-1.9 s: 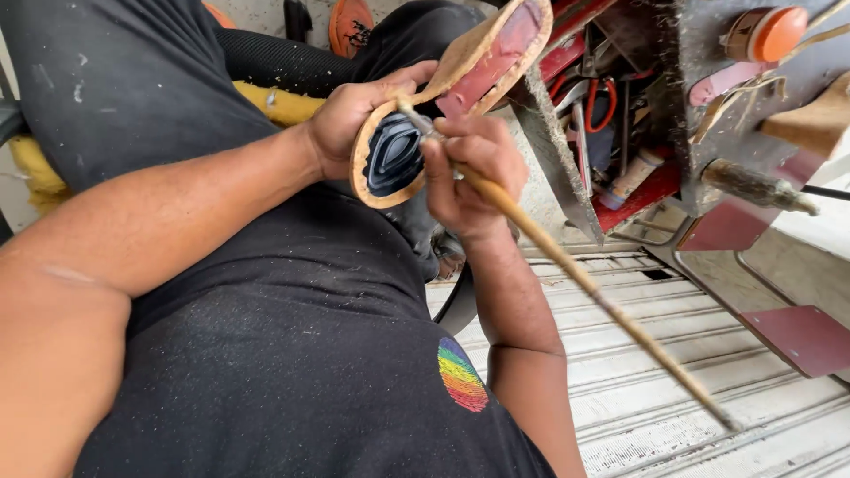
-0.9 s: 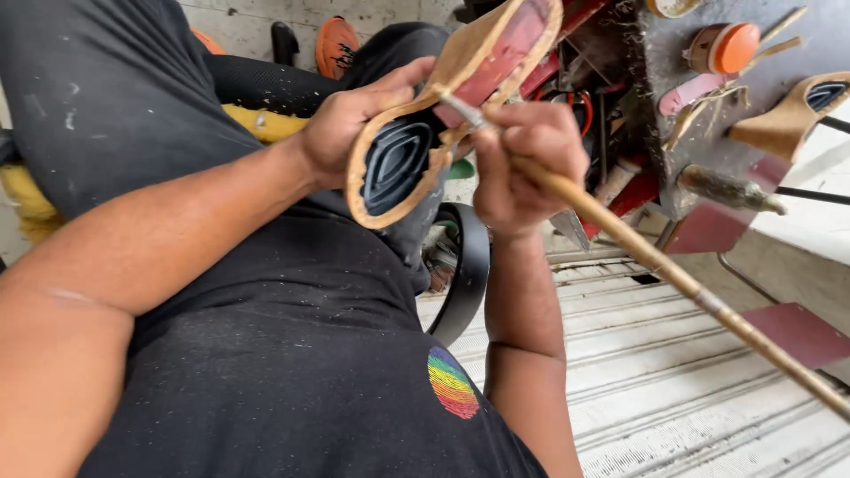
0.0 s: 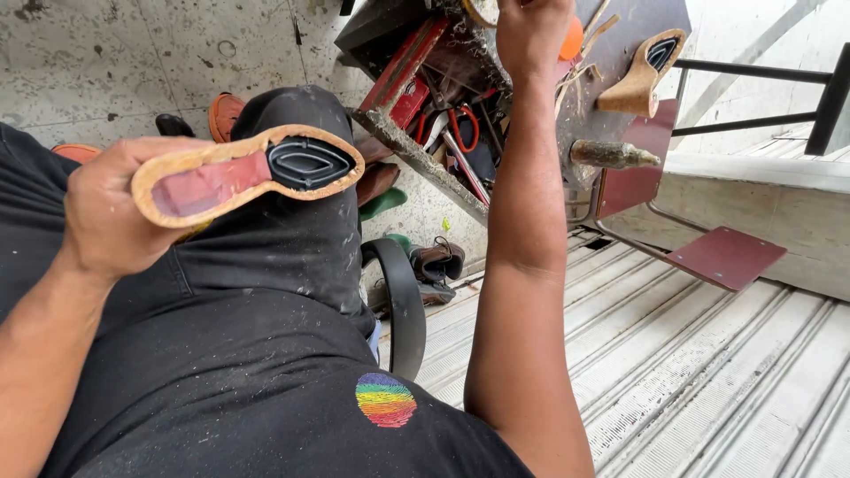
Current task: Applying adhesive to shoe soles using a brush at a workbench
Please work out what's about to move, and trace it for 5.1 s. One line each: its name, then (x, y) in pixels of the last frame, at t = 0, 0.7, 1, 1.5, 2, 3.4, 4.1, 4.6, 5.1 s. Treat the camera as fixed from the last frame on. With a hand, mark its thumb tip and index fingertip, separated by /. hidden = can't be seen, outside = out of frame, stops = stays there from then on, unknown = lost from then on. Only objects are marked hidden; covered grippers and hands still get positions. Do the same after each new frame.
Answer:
cork wedge sole with long pink insert: (250, 175) (268, 186) (277, 196) (277, 195) (275, 195) (279, 198) (206, 154) (451, 73) (641, 65)
cork wedge sole with open black cavity: (644, 73) (644, 73) (644, 73) (644, 73) (644, 73) (644, 73) (644, 73) (644, 73) (637, 99)
long wooden-handled brush: hidden (617, 71) (466, 157) (498, 200) (483, 171) (430, 213) (654, 212) (748, 206) (814, 173)
left hand: (224, 211)/(198, 151) (214, 230)/(207, 182) (229, 226)/(217, 190) (234, 230)/(217, 193) (232, 228)/(218, 193) (234, 238)/(222, 197) (153, 246)/(193, 223) (471, 117)/(476, 79) (655, 99)/(660, 70)

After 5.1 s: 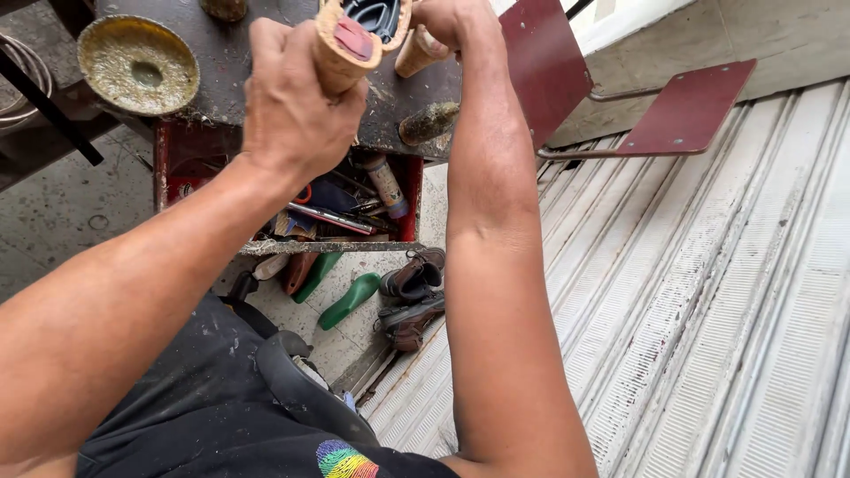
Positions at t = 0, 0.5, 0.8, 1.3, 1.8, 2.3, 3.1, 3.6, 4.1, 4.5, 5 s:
cork wedge sole with long pink insert: (359, 33) (373, 65) (364, 90) stops
cork wedge sole with open black cavity: (420, 50) (504, 2) (282, 171) (103, 405) (49, 470) outside (33, 380) (97, 136) (74, 183) (87, 371) (85, 395)
long wooden-handled brush: (586, 39) outside (425, 97) (330, 142) (302, 146) (286, 40) (190, 30) outside (303, 19) (148, 320) (119, 331)
left hand: (359, 76)/(327, 49) (356, 144)/(342, 69) (294, 355)/(187, 201) (59, 443)/(116, 378) outside/(79, 425) outside/(95, 422) outside/(33, 346) (67, 163)/(57, 81) (30, 216)/(35, 149) outside/(112, 368) outside/(72, 394)
right hand: (421, 26)/(435, 28) (533, 11)/outside (319, 270)/(347, 211) (300, 205)/(309, 205) (283, 186)/(293, 164) (149, 77)/(184, 107) (146, 45)/(170, 46) (139, 62)/(146, 55) (182, 27)/(186, 29) (72, 351)/(98, 330) (54, 421)/(62, 400)

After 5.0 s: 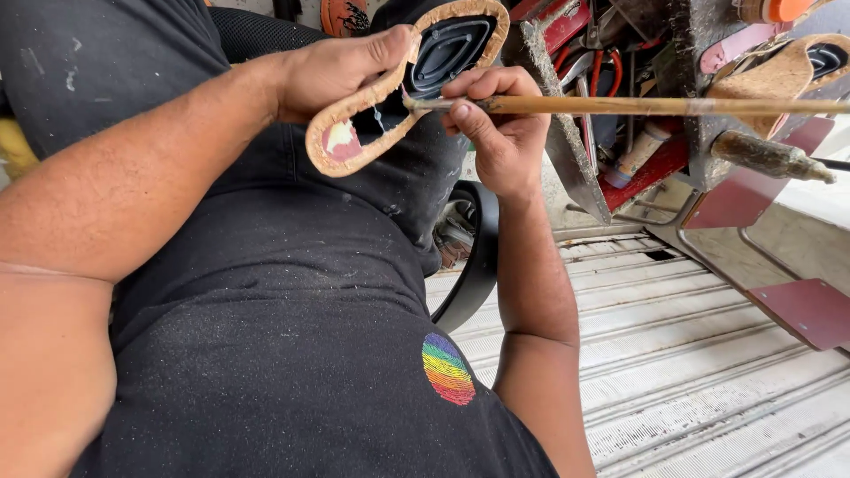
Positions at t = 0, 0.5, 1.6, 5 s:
cork wedge sole with open black cavity: (402, 90) (407, 94) (406, 95) (279, 26)
long wooden-handled brush: (637, 106) (613, 112) (555, 228) hidden
left hand: (404, 29)/(429, 87) (410, 49)/(416, 32) (410, 45)/(444, 45) (307, 56)/outside
right hand: (456, 105)/(478, 96) (453, 106)/(466, 105) (373, 187)/(396, 186) outside

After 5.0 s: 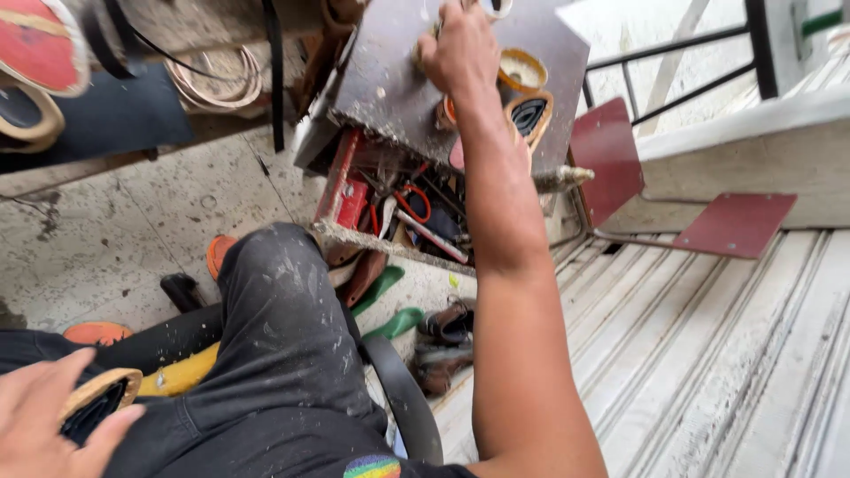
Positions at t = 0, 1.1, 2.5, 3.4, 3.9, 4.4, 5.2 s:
cork wedge sole with open black cavity: (96, 405) hidden hidden (63, 417) (63, 417) (119, 403) (209, 351)
long wooden-handled brush: hidden (503, 206) (503, 206) (562, 178) (564, 194) (441, 49) (513, 90)
glue-crusted jar: (432, 50) (287, 297) (331, 175) (375, 105) stops
small crusted jar lid: hidden (331, 270) (394, 104) hidden hidden hidden hidden
left hand: (134, 403)/(87, 350) (258, 325)/(308, 320) (329, 214)/(336, 160) (238, 279)/(218, 193) unknown
right hand: (427, 37)/(445, 26) (342, 306)/(324, 301) (382, 124)/(414, 97) (516, 236)/(543, 229) (458, 128)/(461, 126) (408, 82)/(405, 71) (470, 80)/(473, 71)

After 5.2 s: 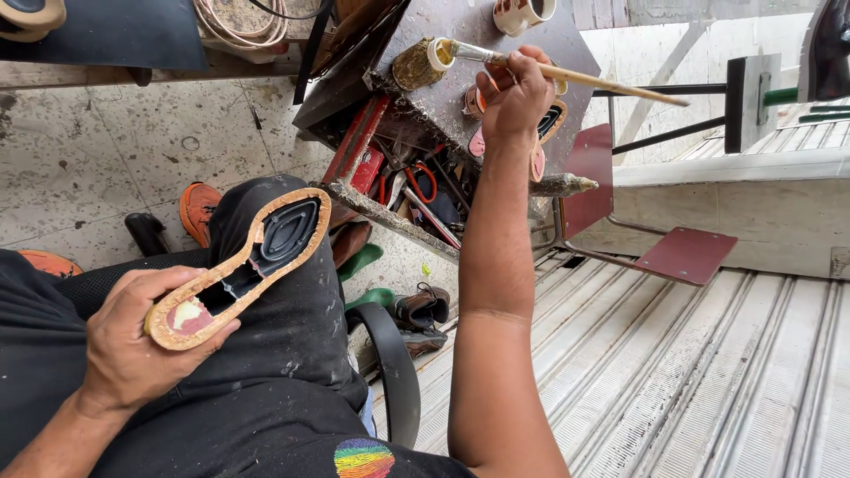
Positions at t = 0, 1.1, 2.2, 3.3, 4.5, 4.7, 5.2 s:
cork wedge sole with open black cavity: (242, 270) (242, 286) (259, 268) (267, 262) (243, 255) (200, 279) (171, 434)
long wooden-handled brush: (564, 74) (393, 340) (632, 113) (589, 27) (581, 57) (540, 76) (420, 318)
left hand: (234, 324)/(192, 273) (251, 313)/(223, 278) (232, 310)/(203, 266) (237, 309)/(213, 263) (219, 297)/(179, 247) (150, 311)/(140, 239) (152, 314)/(185, 310)
right hand: (515, 59)/(521, 51) (263, 326)/(280, 320) (520, 79)/(504, 85) (514, 20)/(516, 32) (539, 34)/(537, 35) (530, 52)/(519, 47) (292, 327)/(307, 311)

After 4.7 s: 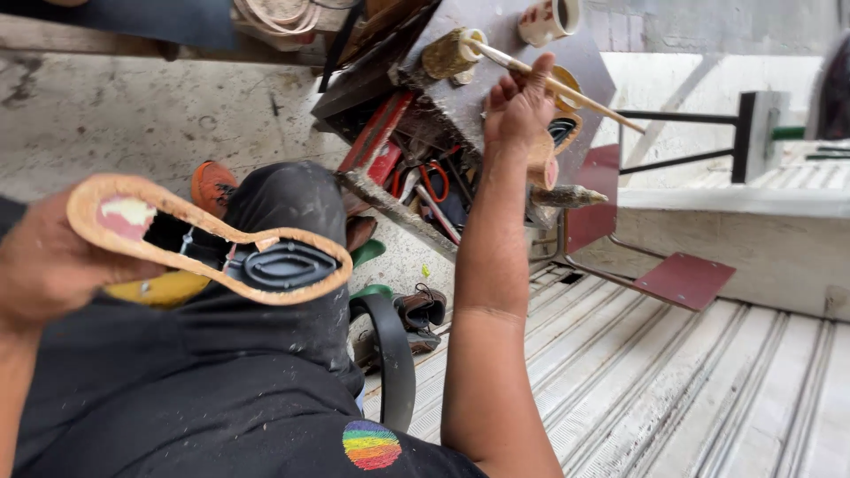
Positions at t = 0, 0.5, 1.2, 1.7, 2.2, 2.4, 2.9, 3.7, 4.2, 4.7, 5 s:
cork wedge sole with open black cavity: (212, 247) (198, 376) (187, 387) (193, 385) (196, 376) (192, 375) (184, 382) (181, 389) (183, 391) (190, 388) (196, 387)
long wooden-handled brush: (555, 85) (427, 298) (413, 311) (388, 311) (349, 417) (342, 419) (362, 418) (403, 353) (402, 345) (418, 335) (375, 288)
left hand: (158, 276)/(155, 204) (162, 276)/(195, 275) (147, 243)/(200, 288) (145, 246)/(204, 287) (133, 243)/(172, 297) (131, 244)/(171, 296) (130, 244)/(160, 298) (142, 244)/(135, 307) (148, 250)/(202, 295) (159, 245)/(167, 304) (164, 246)/(161, 302)
right hand: (548, 61)/(537, 56) (302, 297)/(320, 281) (244, 291)/(271, 282) (224, 318)/(249, 306) (193, 417)/(216, 414) (190, 419)/(213, 421) (213, 398)/(231, 402) (228, 320)/(247, 323) (237, 310)/(258, 316) (239, 295)/(260, 292) (234, 305)/(257, 297)

